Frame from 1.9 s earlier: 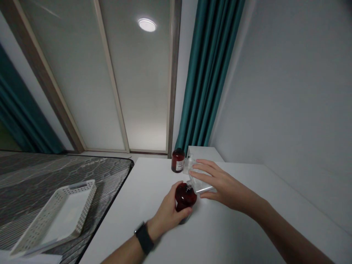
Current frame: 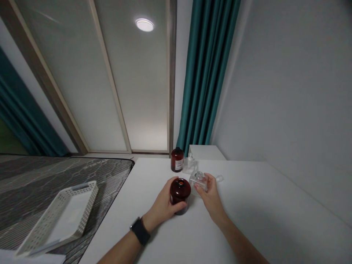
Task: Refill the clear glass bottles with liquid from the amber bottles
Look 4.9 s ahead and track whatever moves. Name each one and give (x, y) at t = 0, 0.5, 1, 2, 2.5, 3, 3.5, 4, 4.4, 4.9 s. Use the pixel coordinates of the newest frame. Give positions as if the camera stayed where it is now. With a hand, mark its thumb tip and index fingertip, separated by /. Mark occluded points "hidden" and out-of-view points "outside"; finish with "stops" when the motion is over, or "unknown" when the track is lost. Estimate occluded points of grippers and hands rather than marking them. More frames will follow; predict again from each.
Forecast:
open amber bottle: (180, 195) (181, 194) (181, 194) (181, 194) (179, 192) (186, 177) stops
square clear glass bottle: (199, 180) (200, 180) (197, 169) (175, 158) (173, 148) (179, 150) (183, 153) (186, 154) stops
left hand: (185, 203)/(179, 178) (187, 201)/(176, 174) (173, 173)/(175, 168) (172, 155)/(176, 154) (169, 145)/(172, 144) (176, 145)/(177, 142) (180, 149)/(181, 144) (184, 154)/(183, 145) (184, 158)/(183, 143) (183, 162)/(183, 143)
right hand: (196, 183)/(204, 175) (196, 183)/(205, 173) (194, 173)/(203, 160) (186, 166)/(191, 147) (179, 207)/(172, 181) (183, 186)/(180, 163) (191, 152)/(189, 144) (192, 157)/(193, 146) (192, 160)/(192, 147) (192, 162)/(192, 147)

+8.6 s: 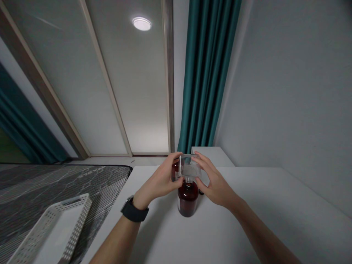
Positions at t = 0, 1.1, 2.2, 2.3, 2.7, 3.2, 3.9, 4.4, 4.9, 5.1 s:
left hand: (182, 178)/(184, 154) (182, 178)/(184, 154) (181, 178)/(184, 155) (182, 178)/(185, 155) (181, 178)/(184, 155) (181, 179)/(185, 155) (181, 180)/(186, 158) (180, 180)/(187, 160) (182, 180)/(189, 164) (181, 180)/(189, 165)
right hand: (198, 177)/(190, 158) (199, 174)/(199, 152) (198, 176)/(196, 153) (198, 176)/(196, 153) unknown

